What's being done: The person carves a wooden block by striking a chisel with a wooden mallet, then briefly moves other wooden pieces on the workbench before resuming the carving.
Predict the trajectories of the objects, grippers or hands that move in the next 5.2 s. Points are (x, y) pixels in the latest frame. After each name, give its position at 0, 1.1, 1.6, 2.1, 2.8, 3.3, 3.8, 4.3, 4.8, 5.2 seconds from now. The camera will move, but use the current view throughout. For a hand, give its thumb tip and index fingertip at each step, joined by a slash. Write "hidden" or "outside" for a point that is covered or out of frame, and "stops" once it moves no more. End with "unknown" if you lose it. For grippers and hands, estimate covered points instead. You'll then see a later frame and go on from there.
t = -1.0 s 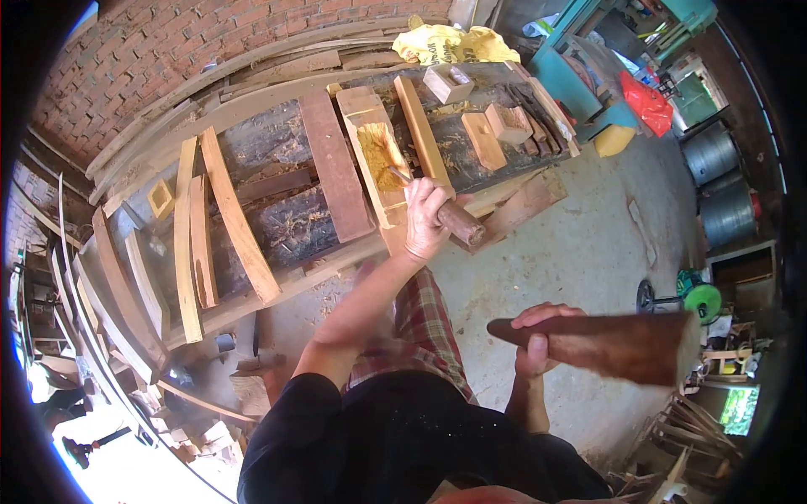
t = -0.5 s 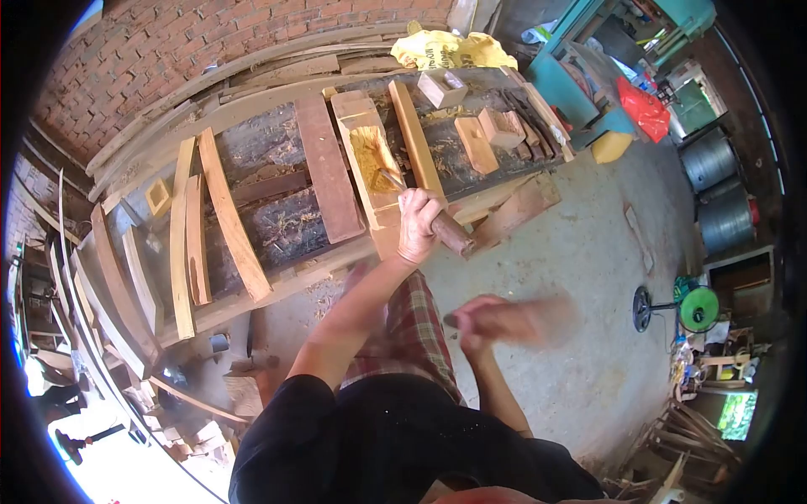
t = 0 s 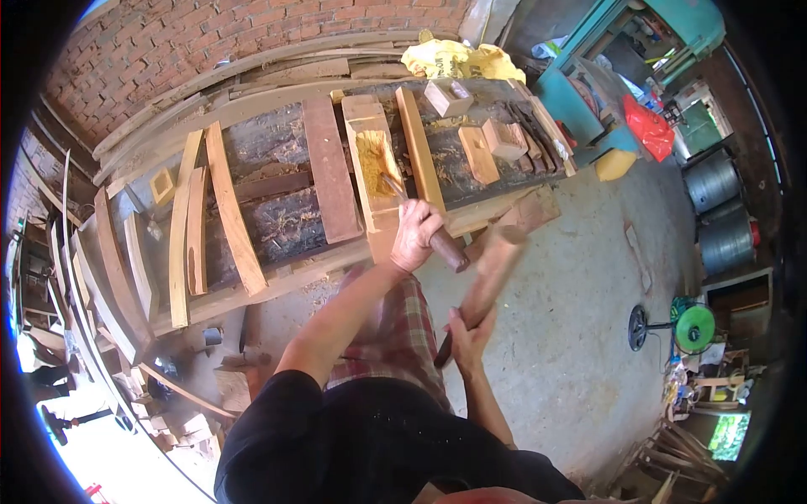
wood-handled chisel: (426, 223) (427, 218) (418, 219) (417, 215) (415, 216) (407, 220) (415, 216) (414, 221) (419, 221) (403, 214)
club-shaped wooden mallet: (483, 290) (547, 338) (462, 295) (507, 309) (476, 302) (463, 297) (513, 303) (486, 290) (533, 333) (504, 315)
left hand: (442, 233)/(444, 224) (441, 231)/(447, 217) (428, 237)/(440, 226) (438, 236)/(440, 219) (436, 224)/(435, 214) (424, 242)/(431, 228) (434, 234)/(432, 218) (429, 236)/(433, 223) (435, 238)/(437, 225) (424, 233)/(426, 221)
right hand: (454, 312)/(476, 298) (482, 330)/(507, 308) (438, 315)/(455, 305) (460, 333)/(491, 309) (447, 313)/(458, 303) (432, 319)/(452, 306) (459, 328)/(487, 309) (445, 312)/(474, 295) (469, 333)/(488, 307) (444, 333)/(482, 313)

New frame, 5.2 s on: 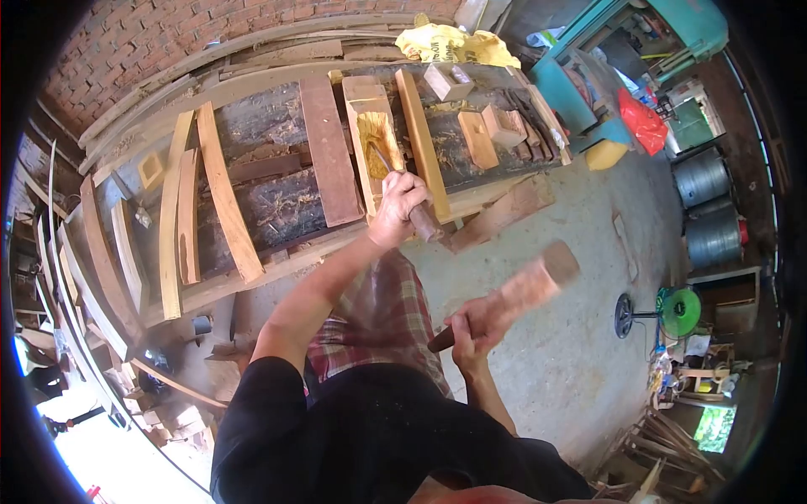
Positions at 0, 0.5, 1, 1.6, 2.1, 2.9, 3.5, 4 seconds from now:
wood-handled chisel: (407, 198) (421, 203) (422, 197) (424, 195) (420, 207) (416, 176) (426, 215) (429, 219)
club-shaped wooden mallet: (508, 300) (541, 343) (511, 239) (454, 283) (456, 268) (465, 265) (472, 274) (497, 302)
left hand: (428, 217)/(432, 205) (438, 223)/(442, 208) (441, 212)/(441, 199) (442, 212)/(446, 195) (433, 219)/(433, 213) (435, 187)/(430, 180) (435, 232)/(443, 216) (437, 234)/(450, 217)
right hand: (450, 319)/(487, 298) (447, 320)/(463, 314) (472, 278)/(509, 253) (424, 299)/(444, 288) (435, 309)/(459, 290) (444, 310)/(474, 286) (448, 319)/(469, 300) (459, 324)/(477, 313)

